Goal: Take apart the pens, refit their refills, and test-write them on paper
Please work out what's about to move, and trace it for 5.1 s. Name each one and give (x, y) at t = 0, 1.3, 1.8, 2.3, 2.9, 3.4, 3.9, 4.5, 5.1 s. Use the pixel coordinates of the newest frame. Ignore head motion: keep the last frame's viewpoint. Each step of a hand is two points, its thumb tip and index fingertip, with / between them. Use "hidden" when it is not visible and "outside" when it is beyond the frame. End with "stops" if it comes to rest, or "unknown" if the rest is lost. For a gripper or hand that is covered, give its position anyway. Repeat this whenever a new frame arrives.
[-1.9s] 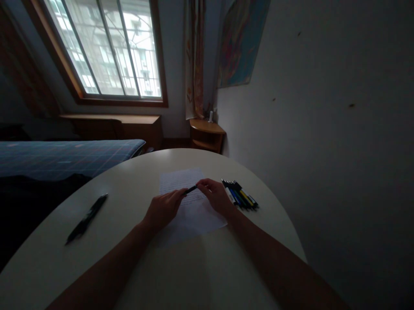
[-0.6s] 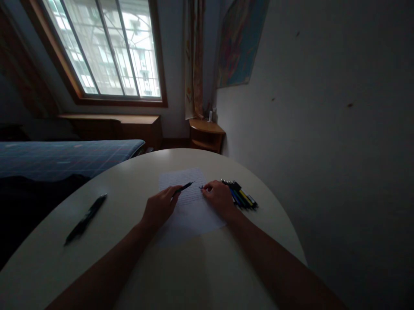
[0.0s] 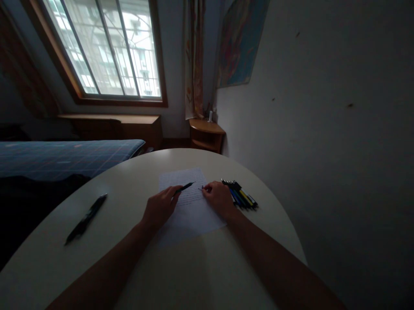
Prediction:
right hand: (203, 190)/(204, 190) (200, 190)/(197, 187) (199, 191)/(196, 188) (198, 192)/(195, 189) (197, 192)/(195, 188) (196, 193)/(194, 188) (195, 193)/(194, 187) (205, 188)/(201, 183) (204, 190)/(201, 187)

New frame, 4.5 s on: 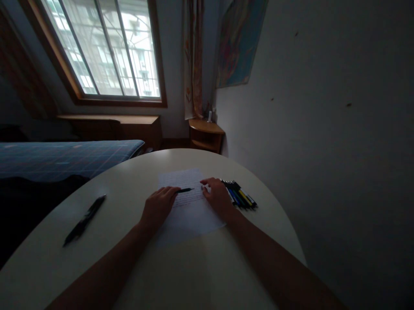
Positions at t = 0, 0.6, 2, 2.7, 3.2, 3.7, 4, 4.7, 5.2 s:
small silver pen tip cone: (202, 185) (202, 188) (195, 187) (194, 190) stops
right hand: (205, 188)/(200, 183) (203, 190)/(200, 188) (196, 189)/(194, 186) (195, 191)/(194, 188) (195, 192)/(194, 190) (195, 192)/(194, 190) (195, 192)/(194, 189) (195, 192)/(192, 189) (194, 193)/(191, 191)

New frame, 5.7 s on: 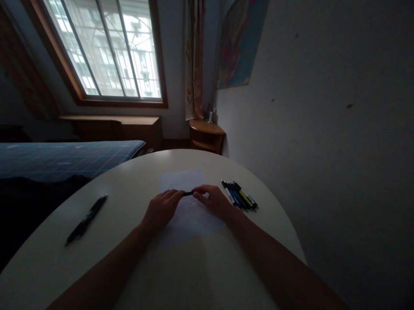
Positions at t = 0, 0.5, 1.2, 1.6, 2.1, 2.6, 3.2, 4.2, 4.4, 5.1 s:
right hand: (194, 195)/(191, 192) (194, 197)/(192, 196) (195, 191)/(197, 201) (194, 192)/(192, 195) (195, 194)/(194, 192) (194, 195)/(193, 194) (196, 195)/(196, 203) (195, 195)/(195, 193) stops

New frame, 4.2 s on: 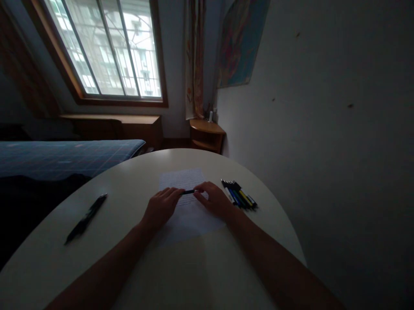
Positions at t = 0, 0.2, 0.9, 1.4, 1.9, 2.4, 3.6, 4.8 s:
small silver pen tip cone: (195, 191) (195, 190) (195, 192) (196, 192) (195, 192) (195, 192) (194, 193) (190, 175)
right hand: (195, 194)/(195, 193) (196, 193)/(194, 192) (196, 196)/(194, 193) (194, 197)/(193, 193) (193, 197)/(193, 195) (194, 194)/(194, 194) (194, 196)/(193, 195) (194, 194)/(197, 183)

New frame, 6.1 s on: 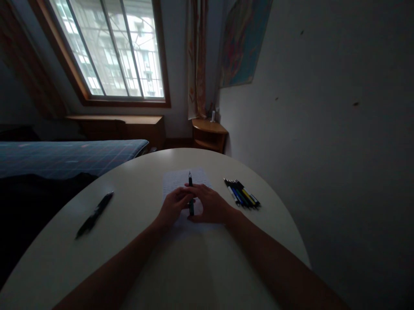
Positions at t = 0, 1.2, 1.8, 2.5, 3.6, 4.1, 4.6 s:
dark teal click pen: (191, 194) (189, 197) (187, 197) (187, 198) (189, 198) (192, 193) (213, 193)
small silver pen tip cone: (190, 174) (188, 176) (185, 177) (186, 176) (188, 177) (193, 173) (197, 186)
left hand: (194, 194)/(192, 192) (192, 197)/(192, 191) (190, 202)/(189, 193) (190, 200)/(191, 194) (192, 203)/(193, 199) (188, 199)/(191, 204) (201, 235)/(209, 222)

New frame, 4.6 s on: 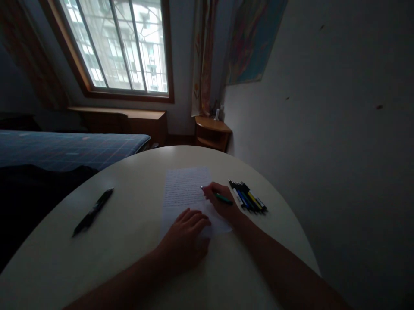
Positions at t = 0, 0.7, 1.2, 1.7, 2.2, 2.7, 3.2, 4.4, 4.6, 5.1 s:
small silver pen tip cone: (202, 188) (198, 200) (200, 202) hidden hidden hidden hidden hidden hidden hidden
left hand: (205, 240)/(213, 226) (214, 260)/(220, 230) (211, 256)/(217, 230) (210, 252)/(216, 228) (209, 245)/(216, 228) stops
right hand: (204, 189)/(205, 192) (197, 197)/(201, 199) (199, 200)/(204, 203) stops

